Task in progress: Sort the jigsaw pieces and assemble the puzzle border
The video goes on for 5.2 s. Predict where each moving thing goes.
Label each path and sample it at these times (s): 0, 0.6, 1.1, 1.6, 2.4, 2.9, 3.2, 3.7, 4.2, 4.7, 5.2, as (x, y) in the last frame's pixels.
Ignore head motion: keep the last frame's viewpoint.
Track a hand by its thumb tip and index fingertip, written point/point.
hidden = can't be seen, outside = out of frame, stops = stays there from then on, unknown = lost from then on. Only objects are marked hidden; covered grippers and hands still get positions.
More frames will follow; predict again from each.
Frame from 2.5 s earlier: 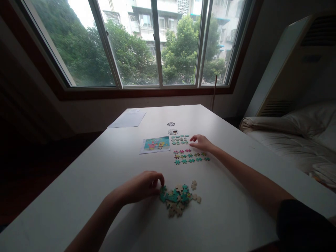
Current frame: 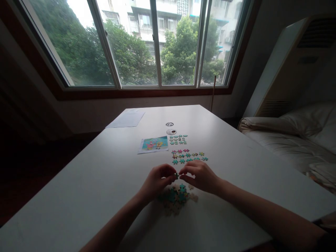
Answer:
teal jigsaw edge piece: (176, 176) (183, 164) (191, 152) (188, 143) stops
turquoise jigsaw edge piece: (160, 197) (160, 197) (160, 196) (156, 180) (154, 180) (156, 182) (166, 173) (174, 176) (182, 161) (188, 143) (193, 138)
left hand: (178, 178)/(176, 175) (168, 176)/(169, 173) (158, 202)/(158, 196) (152, 181)/(152, 181) (149, 182)/(151, 180) (152, 181)/(153, 181) (162, 175)/(162, 176) (172, 177)/(171, 177) (173, 188)/(175, 183) (174, 194)/(177, 190) (170, 177)/(172, 181)
right hand: (181, 178)/(180, 175) (188, 165)/(187, 165) (194, 152)/(193, 152) (191, 142)/(191, 143) (186, 145)/(185, 144) (184, 172)/(180, 172) (181, 177)/(178, 175) (179, 178)/(178, 176) (187, 162)/(186, 162) (191, 145)/(191, 145) (194, 138)/(194, 137)

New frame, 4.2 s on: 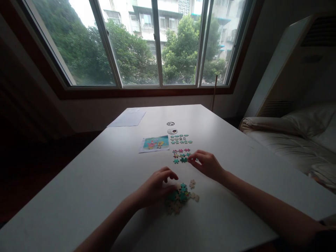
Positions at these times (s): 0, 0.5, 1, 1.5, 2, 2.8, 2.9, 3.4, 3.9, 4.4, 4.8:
turquoise jigsaw edge piece: (184, 160) (190, 142) (194, 137) (190, 134) stops
green patterned jigsaw piece: hidden hidden (172, 177) (168, 167) (168, 166) (177, 176) (177, 173) (189, 151) (189, 150) (190, 138) (188, 138)
turquoise jigsaw piece: (184, 187) (184, 187) (184, 187) (184, 187) (184, 187) (184, 187) (184, 187) (177, 183) (173, 183) (172, 183) (174, 173)
left hand: (175, 187)/(178, 181) (176, 192)/(179, 189) (172, 176)/(174, 179) (167, 164)/(169, 168) (169, 168)/(171, 165) (178, 176)/(178, 171) (176, 174)/(177, 169) (171, 184)/(182, 183) (170, 182)/(175, 181) (169, 184)/(173, 184) (172, 175)/(171, 175)
right hand: (190, 161)/(188, 161) (193, 144)/(193, 144) (196, 137)/(195, 137) (191, 134)/(190, 134) (183, 144)/(180, 144) (181, 177)/(181, 177) (183, 173)/(183, 173) (194, 153)/(194, 153) (194, 152)/(194, 152) (191, 137)/(192, 137) (189, 137)/(189, 137)

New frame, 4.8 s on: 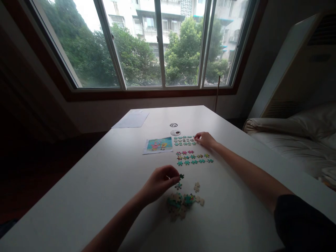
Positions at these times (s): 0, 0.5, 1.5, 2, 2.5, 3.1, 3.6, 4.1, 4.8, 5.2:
turquoise jigsaw piece: (181, 176) (179, 168) (190, 159) (201, 139) (202, 137) (199, 136) (202, 138) stops
teal patterned jigsaw piece: (178, 186) (178, 186) (178, 185) (177, 183) (177, 182) (177, 182) (178, 182) (186, 182) (194, 167) (198, 162)
left hand: (180, 179)/(179, 179) (181, 173)/(177, 174) (174, 184)/(180, 185) (175, 182)/(178, 182) (172, 178)/(178, 181) (173, 180)/(177, 181) (175, 183)/(178, 182) (185, 182)/(185, 178) (179, 178)/(180, 175) (167, 180)/(171, 182)
right hand: (195, 139)/(194, 140) (183, 177)/(182, 168) (194, 163)/(191, 158) (203, 143)/(203, 140) (204, 138)/(202, 137) (201, 136)/(198, 135) (196, 175)/(192, 176) (191, 184)/(191, 182) (199, 170)/(198, 170) (204, 164)/(202, 164)

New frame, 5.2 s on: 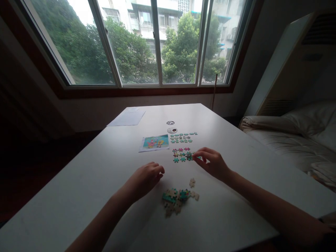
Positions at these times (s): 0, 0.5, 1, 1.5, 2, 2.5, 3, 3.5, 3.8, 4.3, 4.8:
teal patterned jigsaw piece: (189, 156) (203, 151) (211, 157) stops
turquoise jigsaw edge piece: hidden hidden hidden (174, 182) (177, 183) (183, 177) (181, 176) (188, 159) (195, 139) (199, 132) (199, 133)
left hand: (159, 175)/(164, 177) (164, 196)/(167, 192) (164, 198)/(166, 197) (171, 182)/(171, 187) (177, 181)/(178, 183) (183, 179)/(182, 182) (180, 177)/(179, 180) (177, 186)/(181, 181) (177, 186)/(181, 186) (175, 183)/(179, 184) (175, 170)/(175, 172)
right hand: (195, 159)/(193, 158) (208, 152)/(207, 152) (214, 157)/(214, 157) (201, 159)/(199, 160) (188, 178)/(185, 177) (187, 180)/(181, 177) (185, 182)/(181, 173) (191, 163)/(190, 158) (198, 141)/(197, 139) (200, 133)/(200, 132) (185, 165)/(185, 164)

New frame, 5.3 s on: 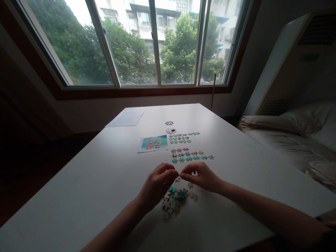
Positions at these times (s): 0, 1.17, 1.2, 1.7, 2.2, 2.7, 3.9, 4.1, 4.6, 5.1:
green jigsaw edge piece: (179, 175) (193, 148) (193, 147) (193, 141) stops
green jigsaw piece with tan back: (177, 179) (171, 179) (171, 179) (169, 179) (168, 178) (173, 174) (192, 152) (194, 146) (194, 146) (198, 141)
left hand: (176, 177)/(179, 178) (166, 180)/(174, 178) (166, 180)/(174, 178) (166, 180)/(170, 178) (167, 179)/(169, 178) (171, 175)/(171, 176) (167, 176)/(170, 179) (165, 177)/(168, 180) (165, 178)/(168, 181) (160, 176)/(163, 179)
right hand: (181, 177)/(181, 178) (197, 150)/(197, 151) (198, 148)/(197, 149) (196, 141)/(196, 142) (196, 151)/(194, 151) (181, 176)/(178, 176) (194, 153)/(193, 154) (200, 148)/(198, 148) (200, 147)/(197, 147) (199, 139)/(200, 140)

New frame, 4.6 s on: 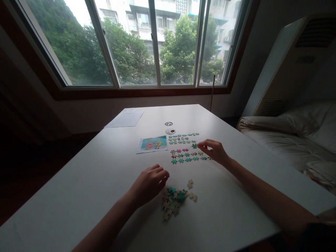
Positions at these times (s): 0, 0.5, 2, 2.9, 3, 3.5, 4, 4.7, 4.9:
green jigsaw piece with tan back: (194, 146) (198, 141) stops
multicolored jigsaw piece with tan back: (190, 184) (190, 184) (183, 181) (178, 174) (178, 175) (190, 155) (206, 151) (211, 152) (208, 152)
left hand: (166, 178)/(168, 181) (161, 175)/(164, 178) (178, 185)/(178, 182) (177, 178)/(179, 173) (177, 178)/(180, 173) (171, 178)/(172, 179) (169, 181)/(172, 184) stops
right hand: (200, 147)/(198, 147) (199, 139)/(200, 140) (188, 182)/(188, 180) (184, 177)/(183, 174) (184, 176)/(183, 174) (196, 157)/(193, 156) (209, 152)/(210, 153) (214, 152)/(214, 152) (211, 152)/(211, 152)

